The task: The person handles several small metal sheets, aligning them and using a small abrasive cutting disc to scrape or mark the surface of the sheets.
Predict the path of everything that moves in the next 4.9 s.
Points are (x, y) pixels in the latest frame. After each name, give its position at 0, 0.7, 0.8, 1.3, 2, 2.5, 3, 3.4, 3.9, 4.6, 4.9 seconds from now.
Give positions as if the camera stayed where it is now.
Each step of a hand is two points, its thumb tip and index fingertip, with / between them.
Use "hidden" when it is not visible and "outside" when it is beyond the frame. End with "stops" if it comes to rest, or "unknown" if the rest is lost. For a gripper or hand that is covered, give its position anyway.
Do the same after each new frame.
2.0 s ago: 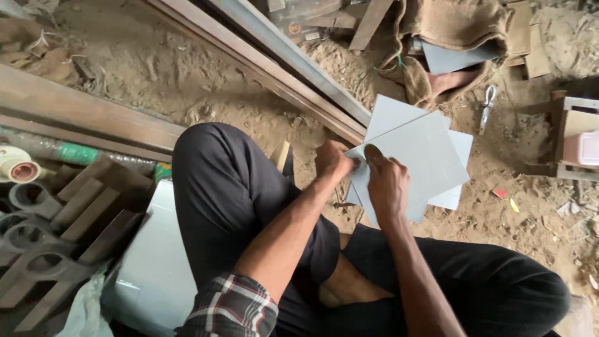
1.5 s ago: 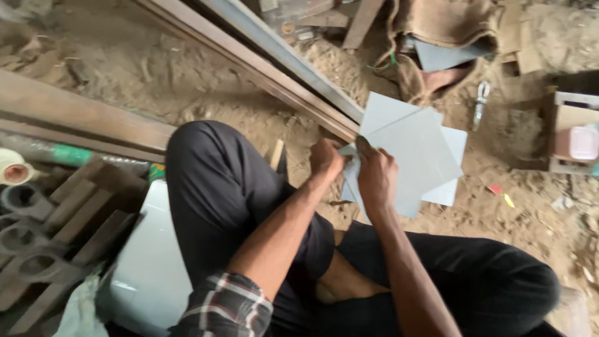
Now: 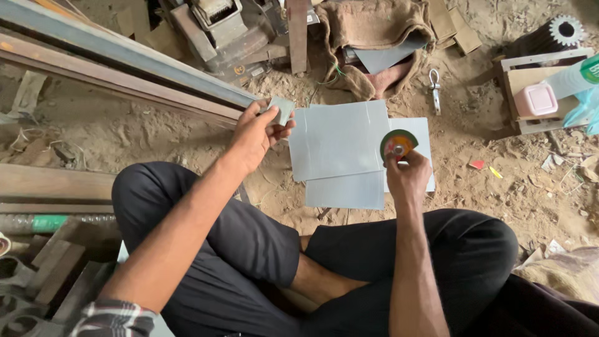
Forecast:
green and orange abrasive cutting disc: (399, 148) (381, 145) (377, 144) (374, 142) (371, 141) (371, 143) (373, 142) (396, 141) (398, 146) stops
small square metal piece: (281, 110) (275, 122) (275, 123) (281, 126) (281, 125) (280, 126) (277, 132) (285, 152) (290, 157) (301, 165) (301, 165)
left hand: (274, 110)/(276, 107) (258, 116)/(277, 120) (248, 108)/(277, 117) (242, 106)/(279, 120) (244, 104)/(277, 121) (245, 104)/(277, 121) (278, 131)/(281, 126) (280, 152)/(273, 142) (284, 156)/(280, 154) (293, 164)/(287, 161) (293, 165)/(288, 162)
right hand: (392, 154)/(394, 152) (376, 151)/(381, 150) (372, 152)/(376, 148) (369, 149)/(374, 146) (367, 148)/(372, 144) (367, 150)/(371, 147) (368, 148)/(373, 148) (388, 146)/(392, 141) (390, 150)/(394, 145) (386, 150)/(391, 147) (386, 151)/(389, 149)

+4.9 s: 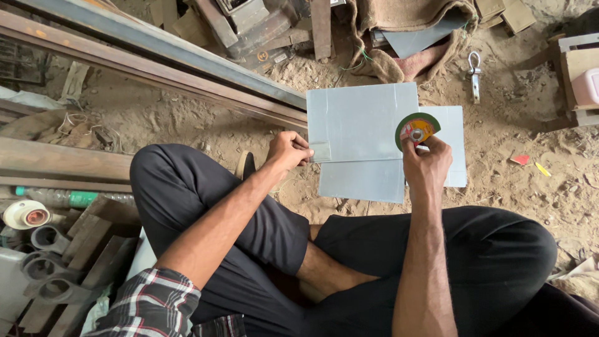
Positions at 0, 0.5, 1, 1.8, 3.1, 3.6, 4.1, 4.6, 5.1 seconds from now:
green and orange abrasive cutting disc: (416, 134) (417, 134) (418, 133) (422, 133) (416, 132) (414, 134) (359, 139) (328, 136) (329, 134)
grey metal sheet with scored corners: (362, 123) (362, 123) (362, 123) (362, 123) (362, 123) (359, 123) (340, 115) (339, 109) (341, 107)
left hand: (311, 152)/(307, 148) (312, 152)/(307, 148) (312, 153)/(308, 149) (319, 168)/(321, 144) (320, 165)/(319, 142) (310, 145)/(318, 150) (319, 147)/(314, 145) stops
right hand: (407, 138)/(411, 135) (409, 138)/(412, 137) (409, 138)/(414, 133) (412, 135)/(417, 135) (407, 138)/(414, 134) (403, 136)/(409, 135) (358, 143)/(360, 144) (326, 143)/(327, 146) (328, 142)/(328, 149)

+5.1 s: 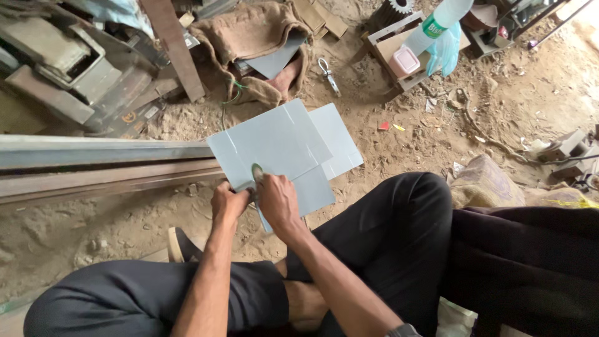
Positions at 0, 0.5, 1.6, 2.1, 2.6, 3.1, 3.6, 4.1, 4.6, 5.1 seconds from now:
green and orange abrasive cutting disc: (257, 174) (259, 176) (262, 175) (258, 172) (258, 175) (257, 174) (261, 172) (257, 170) (261, 170) (340, 182)
small square metal piece: (246, 191) (243, 188) (255, 191) (254, 189) (256, 192) (252, 191) (256, 189) (253, 190) (256, 193) (255, 182)
grey metal sheet with scored corners: (270, 151) (267, 149) (274, 151) (272, 151) (274, 154) (271, 154) (275, 151) (271, 151) (277, 155) (282, 149)
left hand: (251, 190)/(242, 187) (247, 189)/(240, 186) (253, 193)/(247, 186) (252, 192)/(244, 183) (255, 192)/(247, 185) (253, 191)/(245, 185) (255, 193)/(245, 187) (251, 189)/(244, 186) (257, 183)/(250, 187) (257, 182)/(253, 177)
right hand: (260, 182)/(262, 188) (264, 185)/(265, 187) (259, 183)/(268, 184) (253, 176)/(266, 182) (256, 182)/(264, 184) (254, 179)/(262, 184) (256, 179)/(268, 184) (253, 175)/(266, 182) (263, 176)/(270, 183) (328, 181)/(331, 180)

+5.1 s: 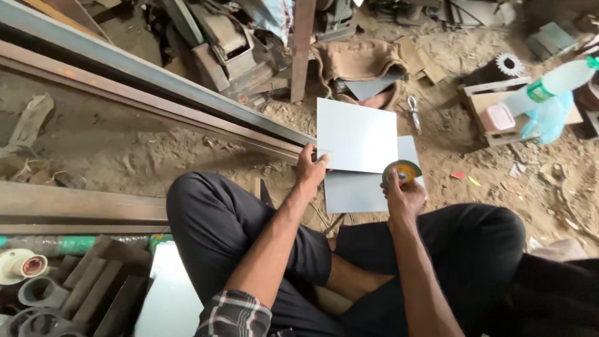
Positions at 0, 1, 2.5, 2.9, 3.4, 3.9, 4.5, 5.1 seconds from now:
green and orange abrasive cutting disc: (401, 176) (383, 170) (326, 148) (320, 149) (330, 153) (334, 153) (316, 145) (330, 156)
small square metal piece: (325, 159) (323, 175) (318, 161) stops
grey metal sheet with scored corners: (357, 137) (371, 172) (365, 159) (363, 161) (365, 160) (368, 160) (369, 166) (366, 162)
left hand: (326, 159)/(324, 155) (324, 172)/(318, 171) (323, 163)/(318, 162) stops
right hand: (390, 171)/(392, 174) (378, 180)/(379, 174) (334, 155)/(332, 154) (329, 154)/(329, 156) (336, 159)/(335, 159) (337, 160)/(333, 157) (327, 153)/(322, 148) (337, 161)/(335, 164)

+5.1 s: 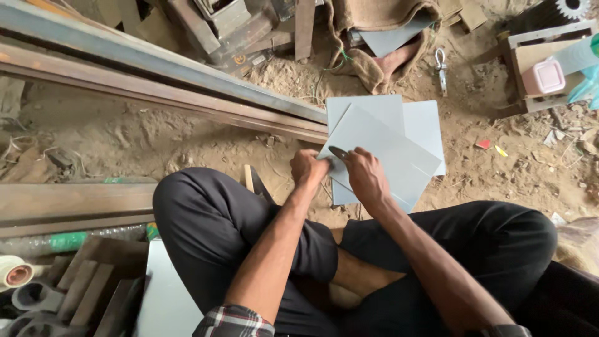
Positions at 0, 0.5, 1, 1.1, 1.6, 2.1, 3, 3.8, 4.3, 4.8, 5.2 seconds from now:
green and orange abrasive cutting disc: (339, 154) (426, 164) (427, 163) (434, 164) (441, 159) (367, 193) outside (132, 289) (122, 274) (82, 302) (450, 182)
small square metal piece: (326, 157) (322, 146) (322, 137) (322, 135) (326, 132) (323, 140) (319, 154) hidden hidden hidden hidden
grey metal sheet with scored corners: (380, 159) (376, 162) (386, 137) (387, 134) (392, 136) (394, 128) outside outside outside outside outside
left hand: (331, 159)/(325, 160) (326, 145)/(324, 144) (320, 131)/(323, 130) (319, 130)/(320, 127) (322, 129)/(320, 128) (334, 129)/(329, 127) (303, 149)/(322, 152) (345, 170)/(366, 182) (351, 180)/(373, 193) (359, 182)/(370, 187) (338, 199)/(340, 187)
right hand: (346, 161)/(345, 162) (415, 168)/(428, 158) (425, 171)/(437, 161) (429, 170)/(444, 161) (436, 166)/(431, 161) (416, 140)/(414, 131) outside/(77, 332) (140, 296)/(139, 269) (131, 282)/(136, 265) (82, 323)/(96, 304) (429, 198)/(415, 188)

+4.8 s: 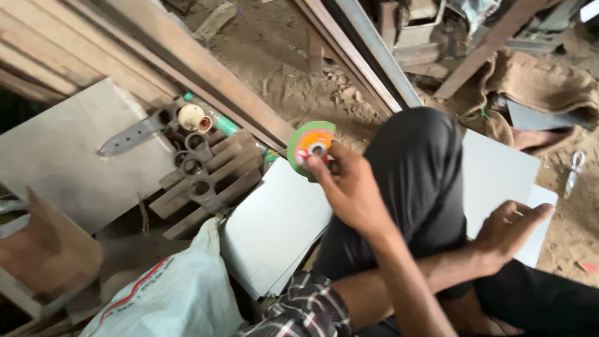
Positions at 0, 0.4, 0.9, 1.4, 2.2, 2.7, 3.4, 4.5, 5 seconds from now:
green and orange abrasive cutting disc: (314, 150) outside (544, 249) (540, 232) (519, 231) (527, 227) (545, 228) (488, 227) (511, 219)
small square metal piece: hidden hidden (460, 191) (449, 202) (446, 202) (443, 199) (464, 199) (459, 203) (458, 201)
plain grey metal sheet: (494, 182) (494, 182) (494, 182) (561, 234) (544, 226) (556, 226) (589, 224) (554, 209) (577, 211)
left hand: (512, 204)/(512, 217) (462, 216)/(465, 208) (473, 199)/(475, 197) (465, 198)/(460, 187) (458, 197)/(459, 198) (454, 193)/(452, 188) (477, 192)/(469, 178) (467, 197)/(471, 184) (466, 195)/(466, 188)
right hand: (310, 162)/(312, 159) outside (543, 250)/(534, 252) (541, 235)/(534, 240) (521, 236)/(512, 241) (524, 232)/(530, 231) (549, 232)/(542, 235) (493, 237)/(501, 227) (514, 229)/(520, 224)

